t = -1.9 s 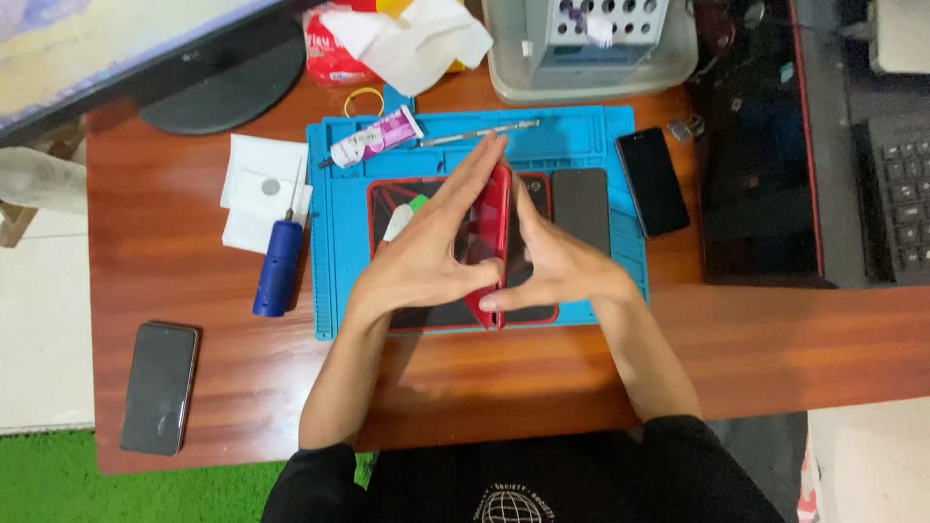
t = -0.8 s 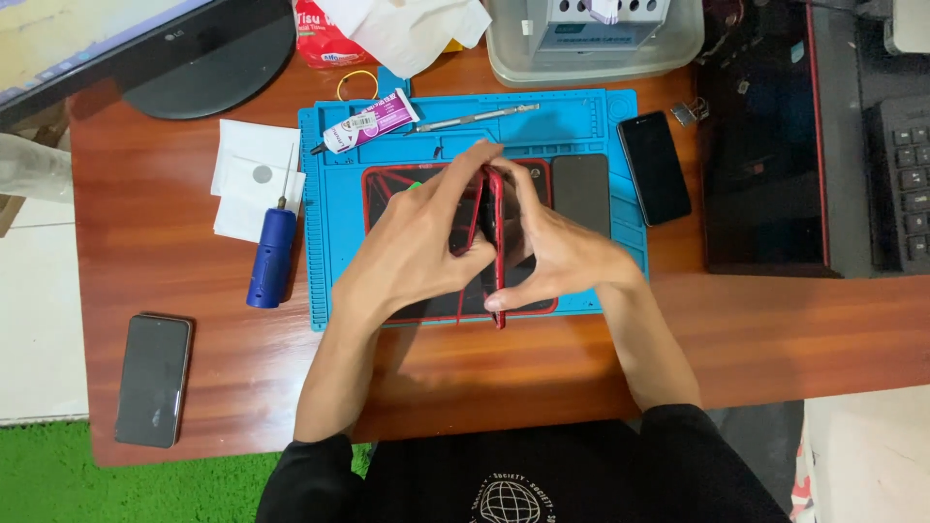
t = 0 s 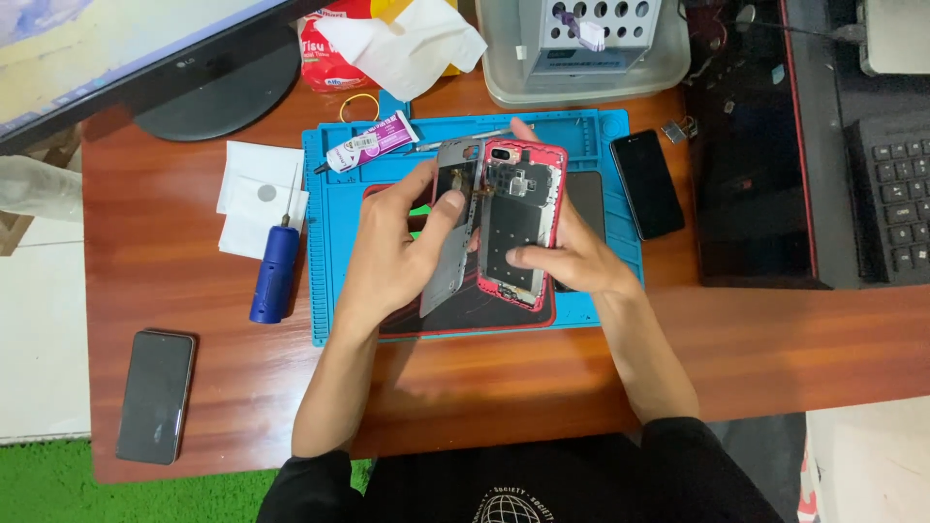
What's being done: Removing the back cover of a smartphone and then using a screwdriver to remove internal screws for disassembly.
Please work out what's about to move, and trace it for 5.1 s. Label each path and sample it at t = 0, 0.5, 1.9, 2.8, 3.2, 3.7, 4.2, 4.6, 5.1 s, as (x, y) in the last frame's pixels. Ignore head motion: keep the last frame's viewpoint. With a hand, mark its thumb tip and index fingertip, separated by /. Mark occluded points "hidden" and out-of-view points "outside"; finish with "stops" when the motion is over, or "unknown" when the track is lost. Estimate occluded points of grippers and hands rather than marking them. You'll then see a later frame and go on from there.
red smartphone body: (519, 222) (541, 213) (554, 213) (537, 202) (533, 237) (546, 238) (543, 241) (541, 241) (518, 239)
phone back cover with grey inside: (450, 228) (456, 213) (469, 208) (471, 202) (472, 237) (485, 237) (478, 238) (476, 236) (446, 238)
silver precision screwdriver: hidden hidden hidden hidden hidden (427, 214) (460, 218) (461, 217) (426, 216)
left hand: (455, 190)/(472, 180) (453, 178)/(462, 187) (465, 179)/(469, 164) (392, 205)/(403, 200) (434, 233)/(415, 235) (438, 217)/(417, 230) (463, 216)/(466, 214) (463, 217)/(468, 217) (431, 219)/(433, 215)
right hand: (504, 251)/(522, 122) (502, 231)/(520, 166) (498, 217)/(525, 178) (498, 204)/(517, 174) (499, 239)/(515, 215) (510, 241)/(526, 216) (504, 245)/(522, 220) (504, 244)/(520, 220) (481, 247)/(493, 219)

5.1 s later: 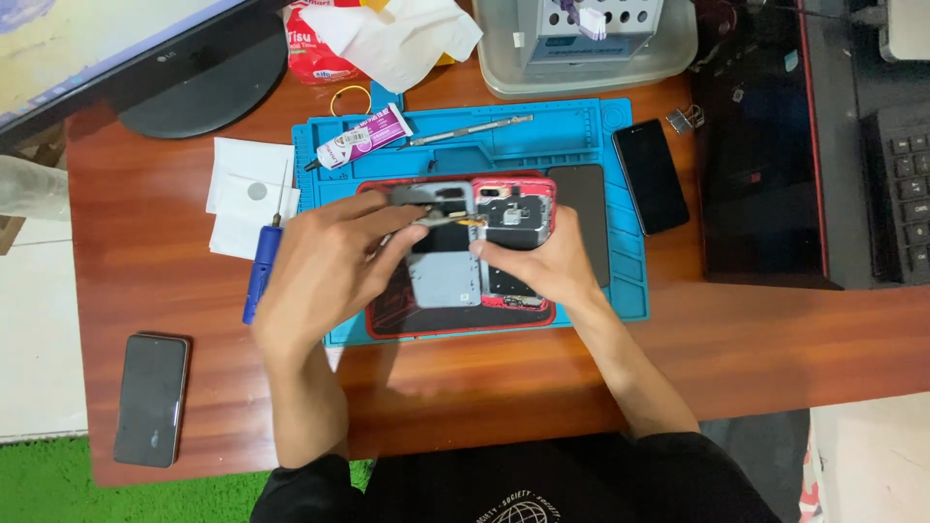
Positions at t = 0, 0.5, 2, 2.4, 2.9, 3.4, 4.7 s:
red smartphone body: (516, 241) (512, 239) (539, 191) (571, 181) (511, 201) (486, 215) (494, 207)
phone back cover with grey inside: (439, 244) (429, 240) (432, 209) (428, 220) stops
silver precision screwdriver: (416, 224) (407, 224) (388, 163) (397, 177) (366, 212) (351, 249) (351, 249)
left hand: (422, 225)/(425, 219) (405, 235)/(413, 213) (400, 180)/(396, 190) (408, 197)/(398, 198) (368, 213)/(358, 231) (380, 187)/(371, 213) (363, 232)/(343, 234)
right hand: (476, 250)/(490, 220) (465, 247)/(480, 215) (498, 179)/(512, 157) (531, 175)/(542, 144) (496, 200)/(494, 164) (480, 216)/(466, 179) (488, 223)/(482, 161)

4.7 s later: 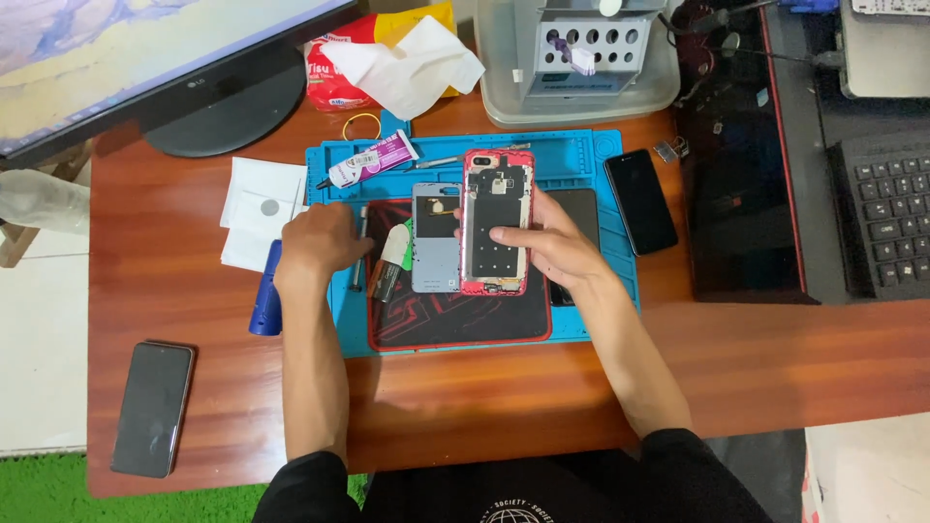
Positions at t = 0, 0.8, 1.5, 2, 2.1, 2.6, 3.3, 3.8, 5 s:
red smartphone body: (496, 222) (501, 220) (498, 227) (486, 235) (485, 237) (495, 231) (483, 239) (485, 239) (524, 225)
silver precision screwdriver: (360, 247) (451, 219) (452, 228) (437, 243) (426, 249) (434, 240) (432, 242) (429, 245) (443, 232)
left hand: (369, 247)/(350, 249) (445, 228)/(456, 211) (436, 236)/(455, 221) (443, 250)/(420, 252) (437, 258)/(418, 223) (432, 247)/(414, 240) (439, 256)/(415, 245) (430, 260)/(419, 239) (428, 240)/(419, 230)
right hand: (489, 237)/(485, 180) (512, 239)/(518, 173) (504, 251)/(506, 182) (484, 251)/(474, 198) (484, 249)/(483, 193) (495, 244)/(493, 182) (483, 252)/(484, 189) (487, 252)/(489, 190) (522, 221)/(526, 201)

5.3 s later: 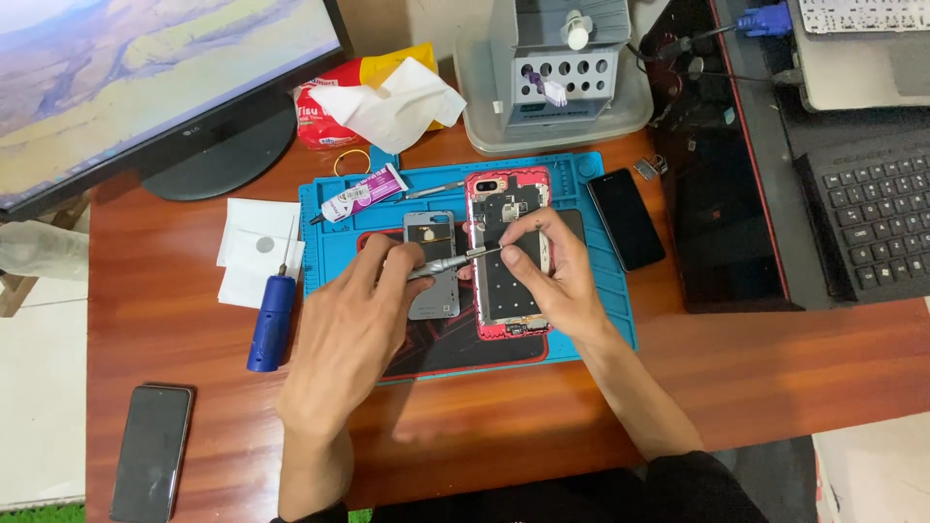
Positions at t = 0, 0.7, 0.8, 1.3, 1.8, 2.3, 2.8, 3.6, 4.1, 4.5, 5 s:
red smartphone body: (510, 251) (505, 256) (505, 256) (503, 253) (500, 253) (501, 253) (487, 257) (492, 253) (493, 253) (493, 253) (510, 248)
silver precision screwdriver: (434, 267) (435, 267) (426, 258) (415, 257) (414, 256) (415, 256) (414, 257) (416, 256) stops
left hand: (420, 278)/(414, 266) (423, 278)/(421, 263) (415, 273)/(408, 263) (411, 269)/(401, 258) (410, 266)/(400, 256) (411, 264)/(402, 258) (410, 259)/(377, 293) (419, 267)/(396, 269) (419, 270)/(401, 264) (416, 268)/(399, 261) (416, 264)/(395, 273)
right hand: (507, 247)/(507, 243) (499, 250)/(492, 232) (500, 250)/(501, 208) (498, 251)/(501, 206) (495, 252)/(497, 208) (496, 253)/(497, 207) (487, 267)/(477, 222) (489, 260)/(481, 213) (489, 259)/(483, 214) (489, 258)/(483, 214) (502, 246)/(504, 200)

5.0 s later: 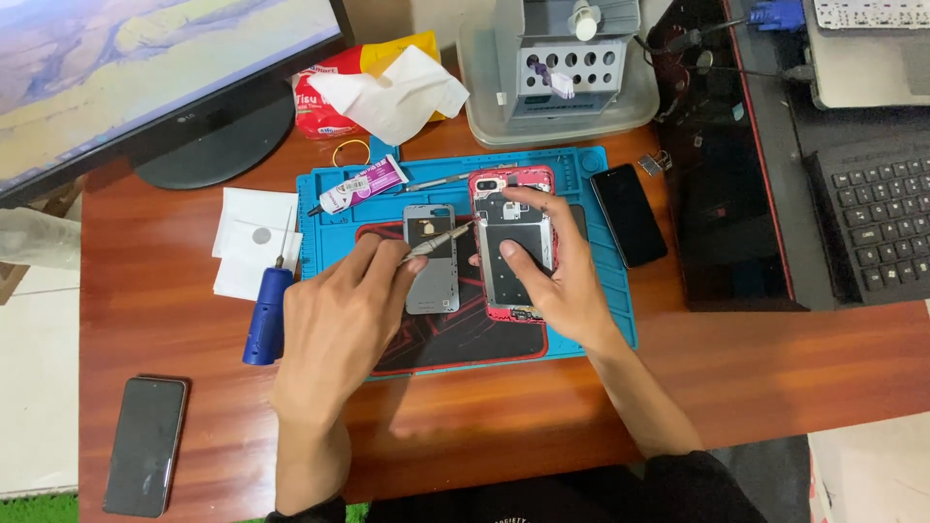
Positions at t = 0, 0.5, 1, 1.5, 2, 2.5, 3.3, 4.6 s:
left hand: (418, 259)/(395, 268) (421, 259)/(400, 263) (429, 267)/(409, 241) (421, 260)/(403, 241) (423, 270)/(403, 226) (426, 271)/(410, 222) (421, 259)/(414, 248) (425, 265)/(418, 256)
right hand: (506, 241)/(508, 194) (501, 248)/(501, 203) (497, 253)/(493, 206) (495, 254)/(490, 206) (494, 252)/(490, 205) (500, 250)/(496, 203) (510, 241)/(512, 215) (497, 254)/(523, 176)

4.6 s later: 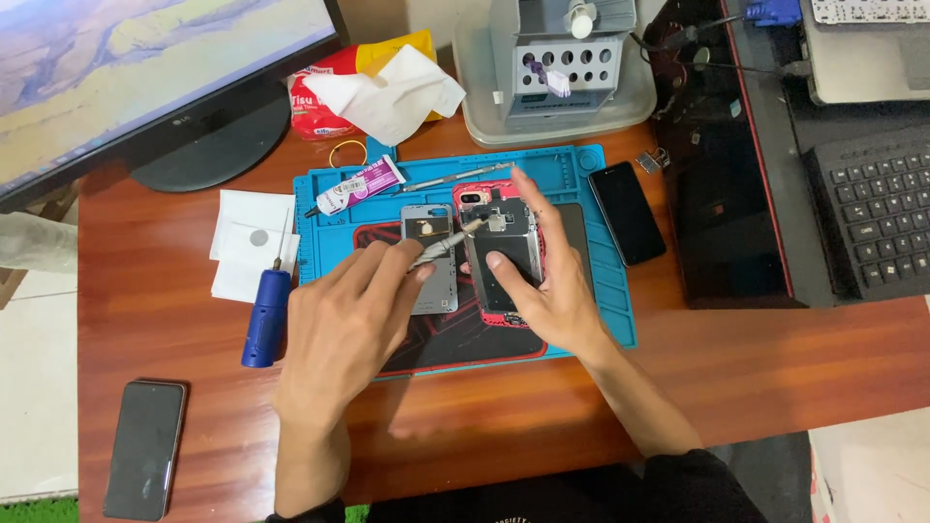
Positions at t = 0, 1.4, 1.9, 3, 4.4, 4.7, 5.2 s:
red smartphone body: (500, 253) (482, 257) (480, 259) (477, 259) (508, 256) stops
silver precision screwdriver: (436, 250) (417, 246) (413, 248) (406, 248) (433, 254) stops
left hand: (422, 266)/(415, 258) (413, 259)/(381, 286) (408, 250)/(377, 276) (399, 261)/(383, 226) (414, 264)/(407, 255) (419, 268)/(414, 258) (427, 271)/(422, 260)
right hand: (493, 255)/(519, 176) (482, 266)/(498, 185) (480, 263)/(491, 183) (473, 263)/(487, 182) (510, 239)/(510, 214) (508, 238)/(507, 231) (504, 241)/(484, 226)

